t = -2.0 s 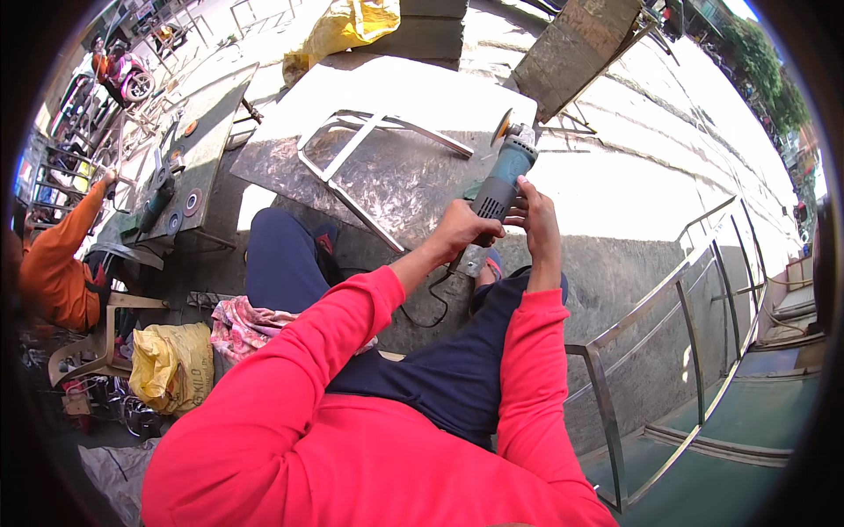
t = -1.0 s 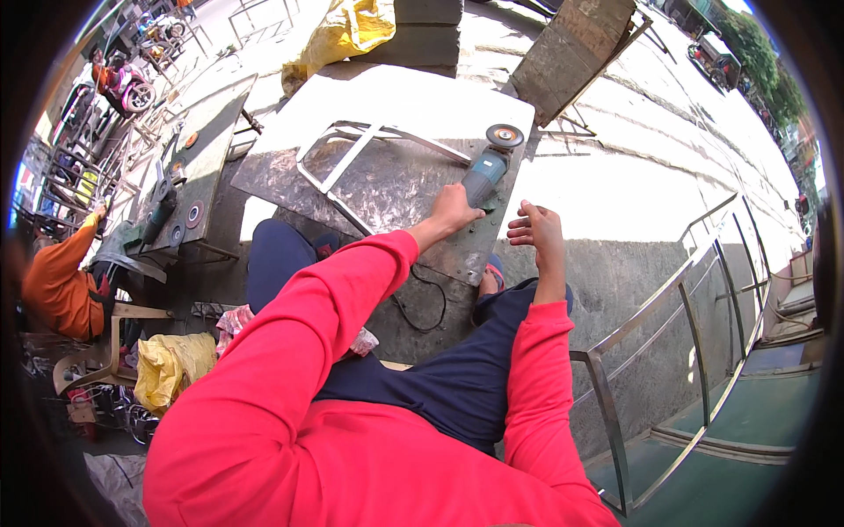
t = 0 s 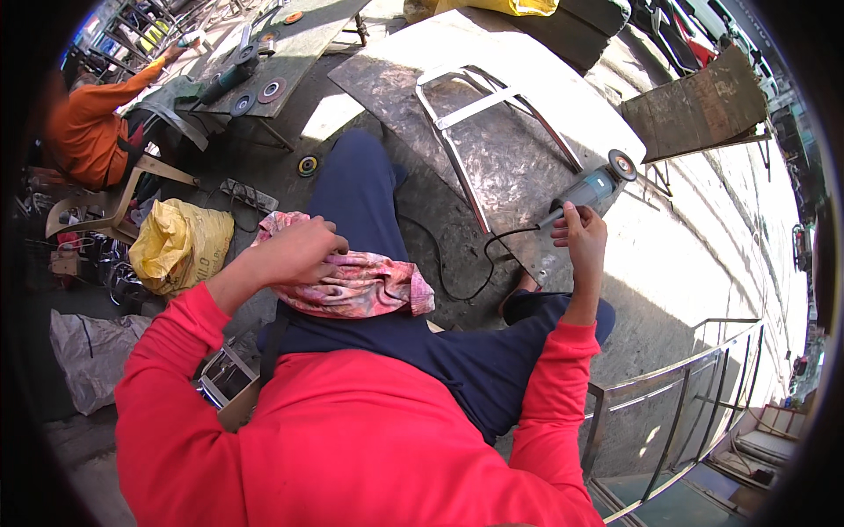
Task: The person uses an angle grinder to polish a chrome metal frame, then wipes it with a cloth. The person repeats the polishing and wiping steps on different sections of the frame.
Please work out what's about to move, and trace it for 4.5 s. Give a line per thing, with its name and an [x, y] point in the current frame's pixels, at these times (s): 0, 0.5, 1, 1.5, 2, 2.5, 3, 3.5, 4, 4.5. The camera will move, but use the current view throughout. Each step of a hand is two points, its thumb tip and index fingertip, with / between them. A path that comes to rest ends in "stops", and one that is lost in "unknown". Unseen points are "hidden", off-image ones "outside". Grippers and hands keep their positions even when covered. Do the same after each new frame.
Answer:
chrome metal frame: [477, 108] [477, 108] [478, 108] [478, 108] [477, 102] [474, 105] [469, 107] [465, 110] [452, 100] [402, 70]
pink patterned cloth: [350, 279] [322, 205] [298, 196] [213, 128] [315, 171] [371, 162] [363, 164] [355, 155] [363, 125] [327, 114]
left hand: [332, 269]/[337, 254] [287, 140]/[282, 155] [260, 224]/[272, 201] [144, 129]/[129, 134] [337, 164]/[328, 148] [475, 145]/[470, 129] [465, 153]/[460, 137] [431, 160]/[425, 142] [408, 138]/[401, 121] [360, 134]/[349, 118]
right hand: [567, 202]/[561, 212] [479, 174]/[496, 182] [469, 179]/[487, 185] [454, 172]/[471, 178] [453, 162]/[464, 181] [438, 174]/[451, 180] [415, 198]/[429, 187] [430, 201]/[432, 196] [424, 182]/[433, 176] [386, 183]/[398, 177]

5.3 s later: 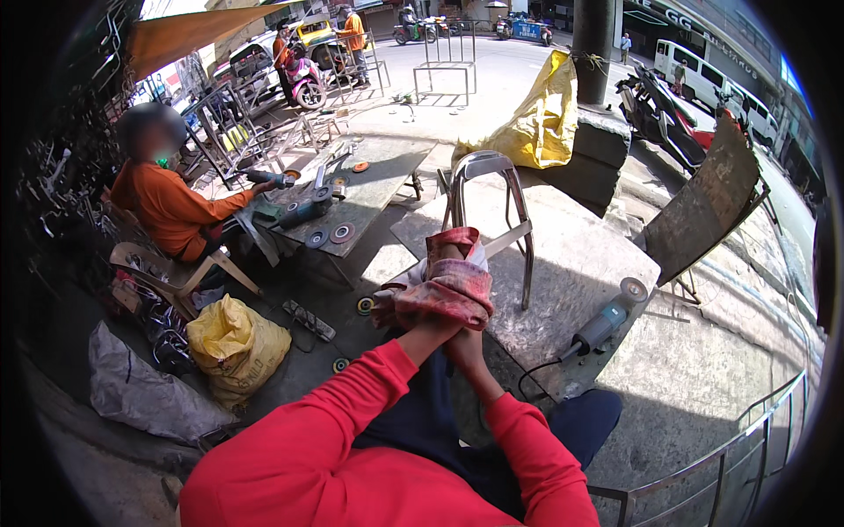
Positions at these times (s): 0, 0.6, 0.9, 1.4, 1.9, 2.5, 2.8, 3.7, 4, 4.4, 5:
chrome metal frame: [494, 231] [515, 236] [527, 232] [536, 233] [553, 232] [546, 232] [556, 239] [540, 233] [542, 231] [551, 231] [556, 239]
pink patterned cloth: [442, 283] [433, 271] [431, 277] [474, 255] [494, 253] [459, 239] [494, 287] [492, 279] [488, 282] [494, 253] [519, 252]
left hand: [483, 310]/[475, 287] [453, 288]/[448, 261] [450, 293]/[445, 265] [483, 270]/[480, 239] [504, 270]/[501, 239] [450, 220]/[464, 216] [499, 280]/[504, 258] [512, 268]/[513, 259] [498, 287]/[501, 257] [511, 265]/[509, 235] [528, 273]/[524, 250]
right hand: [438, 322]/[441, 300] [446, 303]/[443, 304] [465, 296]/[463, 305] [473, 299]/[470, 317] [493, 293]/[485, 306] [485, 302]/[482, 318] [492, 311]/[488, 324] [486, 315]/[481, 306] [482, 306]/[483, 298] [496, 293]/[490, 303] [512, 313]/[514, 323]

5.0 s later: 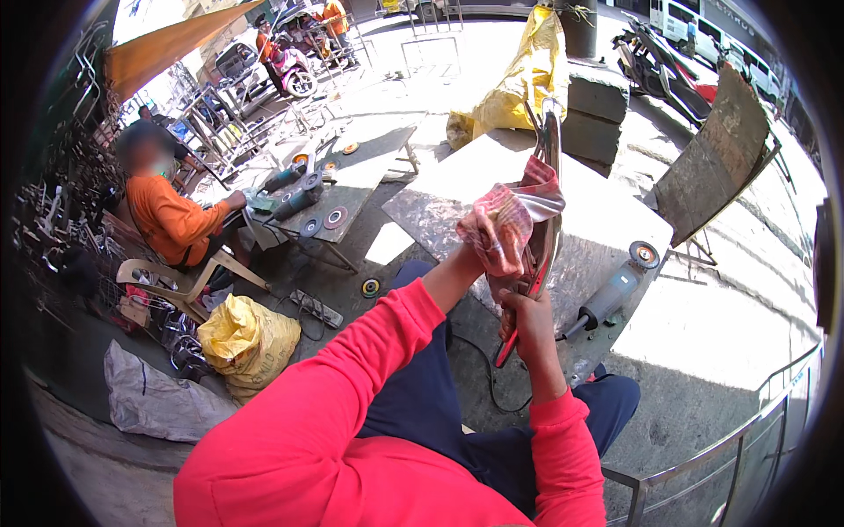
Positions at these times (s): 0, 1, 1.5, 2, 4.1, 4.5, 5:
chrome metal frame: [549, 204] [541, 190] [508, 201] [514, 196] [501, 227] [493, 243] [491, 234]
pink patterned cloth: [510, 221] [521, 240] [451, 199] [422, 239] hidden hidden hidden
left hand: [523, 244]/[515, 219] [520, 226]/[504, 231] [455, 193]/[445, 187] [387, 185]/[391, 188] [493, 165]/[482, 178] [471, 174]/[483, 195] [459, 219]/[463, 187]
right hand: [505, 290]/[508, 301] [540, 280]/[542, 285] [526, 284]/[541, 302] [545, 274]/[554, 293] [439, 305]/[451, 335] [424, 307]/[437, 339] [433, 304]/[438, 334]

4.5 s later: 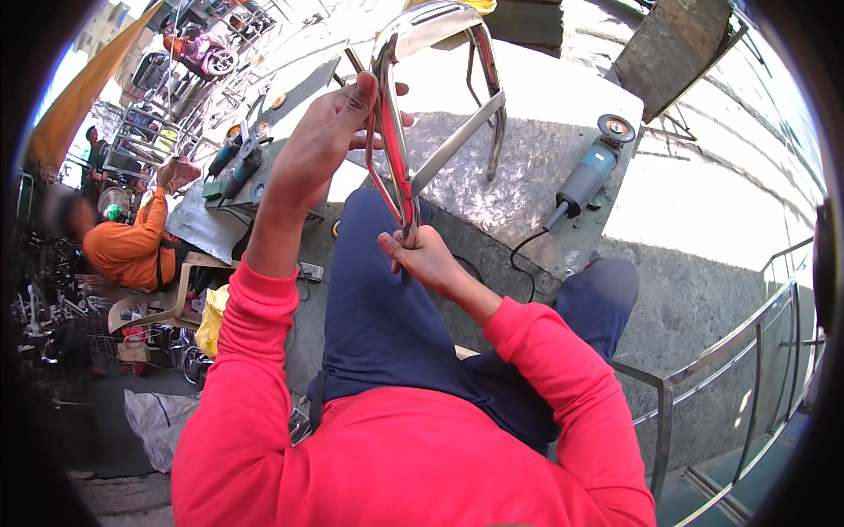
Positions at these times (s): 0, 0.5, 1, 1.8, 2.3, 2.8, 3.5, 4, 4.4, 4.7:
chrome metal frame: [429, 142] [425, 134] [419, 139] [414, 143] [417, 139] [433, 141] [477, 119] [497, 99] [484, 86] [477, 82]
left hand: [363, 70]/[399, 93] [375, 127]/[377, 93] [394, 153]/[373, 90] [387, 155]/[370, 100] [361, 131]/[371, 104] [376, 138]/[385, 119] [368, 140]/[386, 145] [413, 163]/[436, 174] [445, 205]/[444, 196] [452, 208]/[448, 175]
right hand: [378, 234]/[404, 264] [385, 229]/[403, 259] [384, 227]/[409, 259] [382, 231]/[407, 260] [381, 236]/[407, 264] [378, 245]/[399, 272] [408, 194]/[420, 237] [433, 166]/[436, 201] [423, 166]/[440, 199] [441, 167]/[455, 184]

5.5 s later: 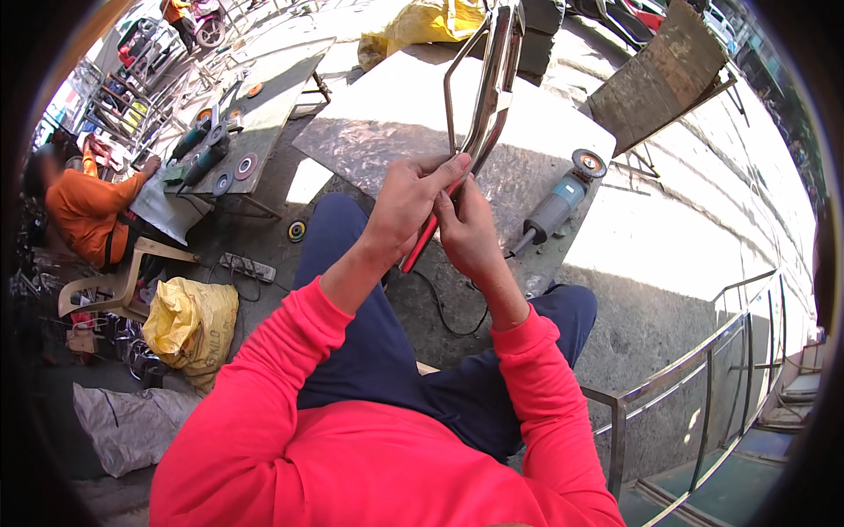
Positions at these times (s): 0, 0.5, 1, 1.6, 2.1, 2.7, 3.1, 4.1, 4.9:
chrome metal frame: [484, 105] [467, 105] [461, 99] [474, 97] [472, 95] [485, 92] [488, 86] [393, 79] [125, 233]
left hand: [456, 156]/[466, 166] [446, 165]/[464, 169] [446, 148]/[457, 171] [459, 141]/[471, 165] [451, 126]/[464, 165] [470, 137]/[472, 170] [503, 149]/[485, 164] [381, 131]/[370, 146] [114, 262]/[115, 274]
right hand: [435, 188]/[435, 187] [432, 187]/[433, 188] [433, 184]/[428, 175] [442, 178]/[435, 164] [436, 180]/[435, 166] [444, 181]/[442, 167] [449, 176]/[450, 159] [501, 208]/[511, 218] [508, 202]/[517, 214]

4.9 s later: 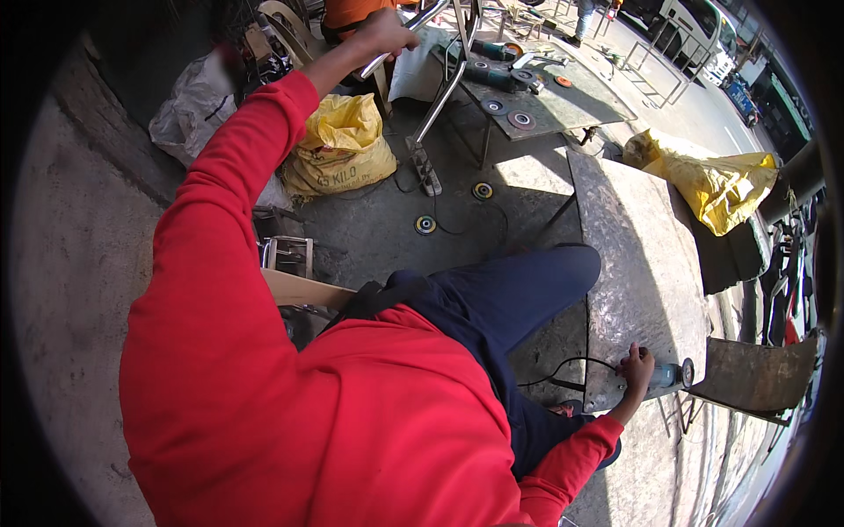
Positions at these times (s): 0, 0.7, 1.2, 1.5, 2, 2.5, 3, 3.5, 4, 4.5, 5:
chrome metal frame: [446, 46] [368, 118] [414, 161] [433, 137] outside outside hidden outside outside outside [475, 0]
left hand: [410, 45]/[397, 50] [313, 106]/[307, 106] [353, 144]/[348, 137] [366, 131]/[359, 123] [297, 49]/[283, 58] [228, 10]/[218, 21] [189, 2]/[187, 22] [193, 41]/[188, 58] [185, 62]/[181, 80] [225, 50]/[220, 63] [338, 45]/[324, 53]
right hand: [634, 341]/[629, 353] [627, 343]/[624, 355] [624, 344]/[621, 354] [618, 342]/[616, 353] [618, 331]/[617, 342] [600, 316]/[596, 330] [604, 318]/[604, 327] [600, 329]/[598, 339] [596, 329]/[594, 340] [597, 334]/[596, 342] [596, 337]/[593, 349]

